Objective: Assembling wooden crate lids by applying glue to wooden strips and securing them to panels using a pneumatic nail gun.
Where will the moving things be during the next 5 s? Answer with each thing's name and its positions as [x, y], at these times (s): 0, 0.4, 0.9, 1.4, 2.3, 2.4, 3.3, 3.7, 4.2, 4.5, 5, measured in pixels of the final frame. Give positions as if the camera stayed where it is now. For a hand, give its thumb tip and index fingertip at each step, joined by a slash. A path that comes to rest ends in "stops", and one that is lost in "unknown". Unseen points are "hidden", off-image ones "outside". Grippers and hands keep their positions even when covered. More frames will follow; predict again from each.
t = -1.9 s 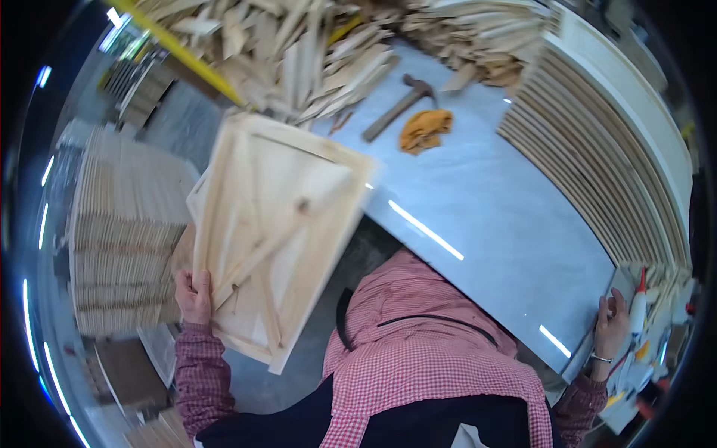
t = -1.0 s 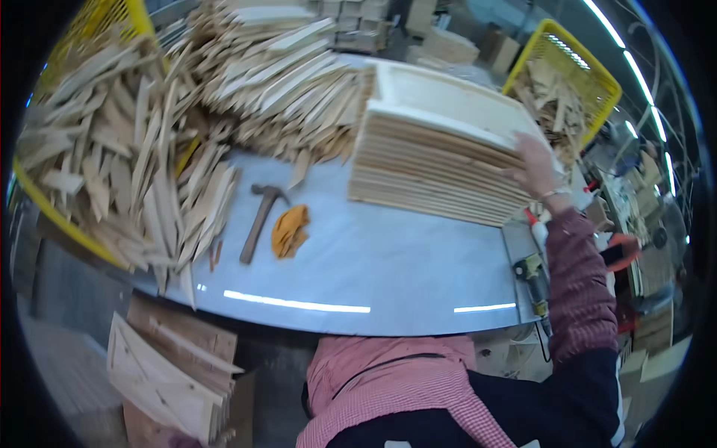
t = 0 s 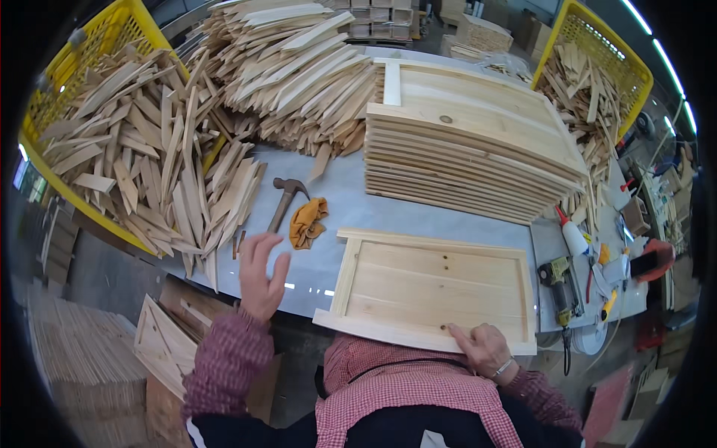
framed wooden panel: [431, 291] [425, 273] [429, 278] stops
long wooden strip: hidden hidden hidden [337, 87] [308, 127] [306, 130] [296, 170] [303, 185] [304, 191] [322, 191] [347, 194]
white glue bottle with red nozzle: [574, 236] [574, 236] [574, 236] [574, 236] [574, 236] [571, 234] [536, 234] [378, 312] [292, 341] [241, 354] [368, 233]
left hand: [284, 255]/[278, 240] [343, 132]/[337, 130] [351, 111]/[347, 99] [325, 118]/[321, 111] [285, 193]/[290, 184] [282, 195]/[288, 185] [283, 199]/[306, 196] [294, 207]/[313, 213] [291, 209]/[311, 212] [301, 217]/[322, 213] [313, 247]/[343, 224]
right hand: [467, 343]/[453, 327] [462, 330]/[461, 310] [536, 299]/[536, 291] [572, 277]/[574, 270] [576, 244]/[585, 231] [573, 246]/[582, 232] [561, 237]/[553, 208] [503, 285]/[510, 205] [477, 308]/[513, 215] [462, 320]/[525, 215] [453, 230]/[517, 147]

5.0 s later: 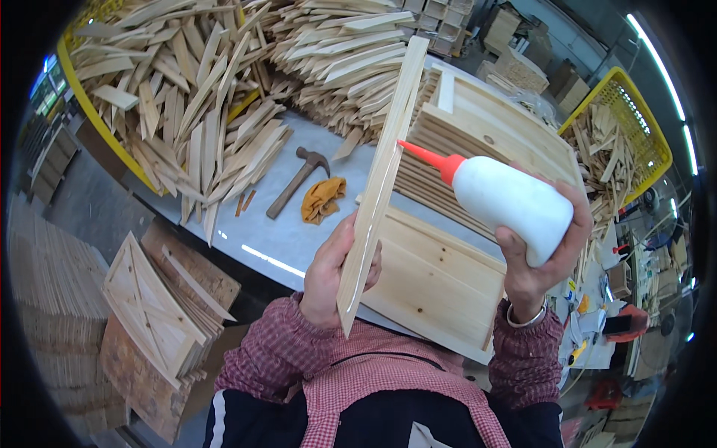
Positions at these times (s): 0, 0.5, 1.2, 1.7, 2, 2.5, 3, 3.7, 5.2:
long wooden strip: [383, 179] [393, 190] [419, 224] [438, 284] [440, 283] [431, 284] stops
white glue bottle with red nozzle: [506, 204] [553, 128] [591, 238] [532, 311] [530, 311] [529, 314] [528, 314] [569, 292] [557, 281]
left hand: [342, 220]/[374, 207] [339, 252]/[371, 239] [337, 295]/[347, 270] [377, 291]/[395, 276] [390, 288]/[406, 273] [397, 288]/[412, 272] [400, 292]/[412, 274] [386, 331]/[396, 281] [343, 295]/[349, 263]
right hand: [494, 235]/[562, 181] [532, 145]/[586, 119] [608, 249]/[601, 235] [541, 322]/[529, 307] [541, 323]/[528, 308] [543, 319]/[530, 306] [545, 319]/[533, 308] [582, 299]/[574, 292] [513, 329]/[531, 313]

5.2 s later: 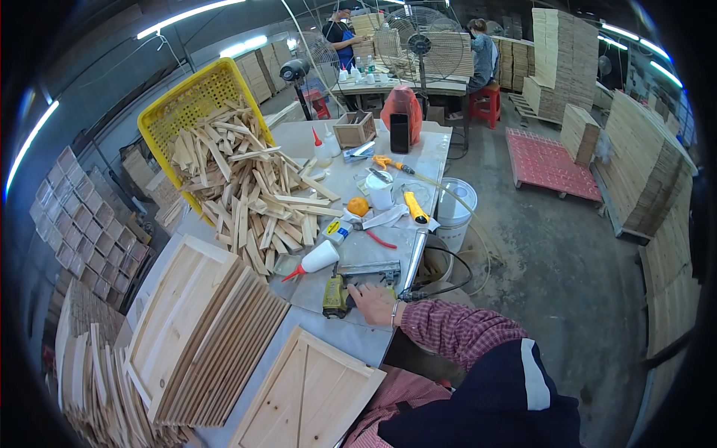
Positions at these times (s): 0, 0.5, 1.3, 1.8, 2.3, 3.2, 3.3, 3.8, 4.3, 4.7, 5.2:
yellow-green pneumatic nail gun: [345, 296] [344, 294] [294, 332] [285, 338] [284, 341] [277, 383] [280, 390] [270, 440] outside [305, 346] [344, 297]
right hand: [367, 308]/[352, 286] [364, 298]/[353, 279] [327, 336]/[336, 325] [319, 338]/[329, 330] [319, 341]/[328, 333] [318, 384]/[324, 374] [320, 390]/[325, 381] [310, 439]/[312, 426] outside/[304, 445] [337, 347]/[335, 332] [366, 302]/[355, 275]

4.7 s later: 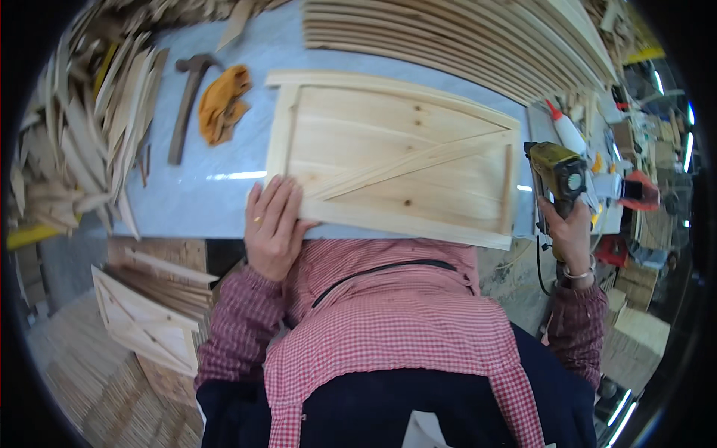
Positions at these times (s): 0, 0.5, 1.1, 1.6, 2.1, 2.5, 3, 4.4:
short wooden strip: hidden hidden hidden hidden [122, 61] [213, 76] [287, 87] [359, 134]
white glue bottle with red nozzle: [568, 133] [568, 133] [568, 133] [595, 141] [607, 169] [638, 169] hidden hidden
left hand: [312, 220]/[297, 189] [305, 222]/[307, 194] [279, 211]/[275, 189] [119, 74]/[107, 80] [116, 55]/[129, 53] [182, 63]/[219, 46] [250, 61]/[288, 64] [331, 112]/[368, 96]
right hand: [539, 201]/[546, 191] [536, 193]/[557, 178] [565, 136]/[570, 130] [598, 151]/[596, 148] [611, 178]/[597, 165] [582, 151]/[561, 106] [563, 235]/[573, 124] [555, 106]/[600, 67]

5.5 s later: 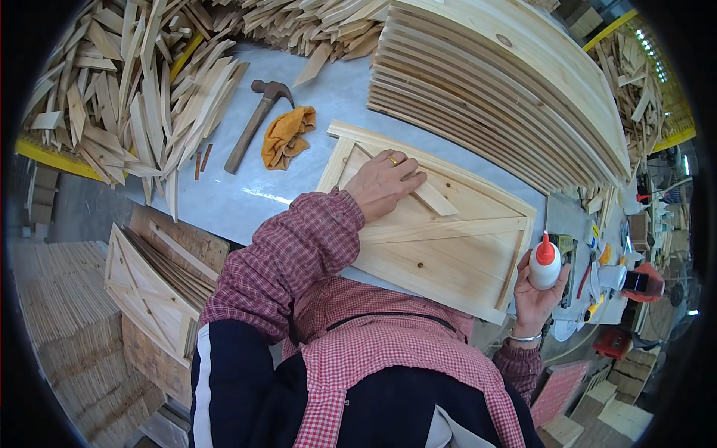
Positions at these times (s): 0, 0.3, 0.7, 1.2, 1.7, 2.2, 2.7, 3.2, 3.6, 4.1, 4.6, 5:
short wooden strip: hidden hidden hidden hidden hidden hidden hidden [582, 202] [579, 207] [488, 234] [481, 249] [485, 250]
white glue bottle with red nozzle: [544, 267] [544, 269] [544, 271] [544, 275] [545, 279] [559, 291] [579, 325] [569, 334] [569, 331] [568, 317] [554, 340] [559, 333]
left hand: [401, 186]/[420, 175] [401, 186]/[420, 175] [398, 189]/[417, 178] [396, 188]/[414, 180] [395, 187]/[415, 182] [388, 187]/[410, 183] [548, 236]/[560, 226] [579, 209]/[577, 195] [576, 214]/[573, 211] [466, 255]/[462, 248] [449, 265]/[456, 252] [483, 246]/[500, 243]
right hand: [569, 268]/[550, 246] [567, 270]/[549, 252] [565, 273]/[548, 253] [564, 275]/[550, 257] [566, 280]/[552, 261] [576, 299]/[563, 279] [579, 336]/[574, 318] [568, 346]/[563, 330] [569, 343]/[564, 327] [573, 327]/[568, 309] [563, 349]/[557, 330] [567, 343]/[560, 322]

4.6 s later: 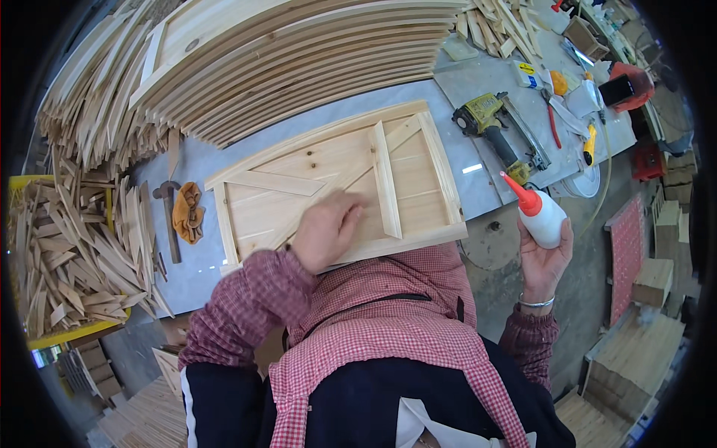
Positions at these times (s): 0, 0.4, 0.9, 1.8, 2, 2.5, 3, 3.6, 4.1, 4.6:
short wooden strip: [385, 181] [388, 180] [344, 161] [360, 164] [364, 168] [378, 179] [392, 191] [407, 202] [407, 208] [402, 209]
white glue bottle with red nozzle: [542, 218] [545, 208] [549, 197] [491, 236] [491, 230] [502, 174] [532, 107] [510, 90] [511, 82] [511, 82]
left hand: [361, 219]/[363, 202] [385, 178]/[398, 162] [335, 141]/[364, 143] [345, 149]/[361, 128] [349, 150]/[365, 130] unknown
right hand: [568, 219]/[550, 200] [570, 209]/[551, 189] [586, 228]/[591, 174] [502, 262]/[540, 193] [499, 255]/[542, 189] [509, 189]/[549, 147] [553, 104]/[549, 96] [531, 85]/[537, 80] [488, 191]/[483, 185] [462, 211]/[463, 203]

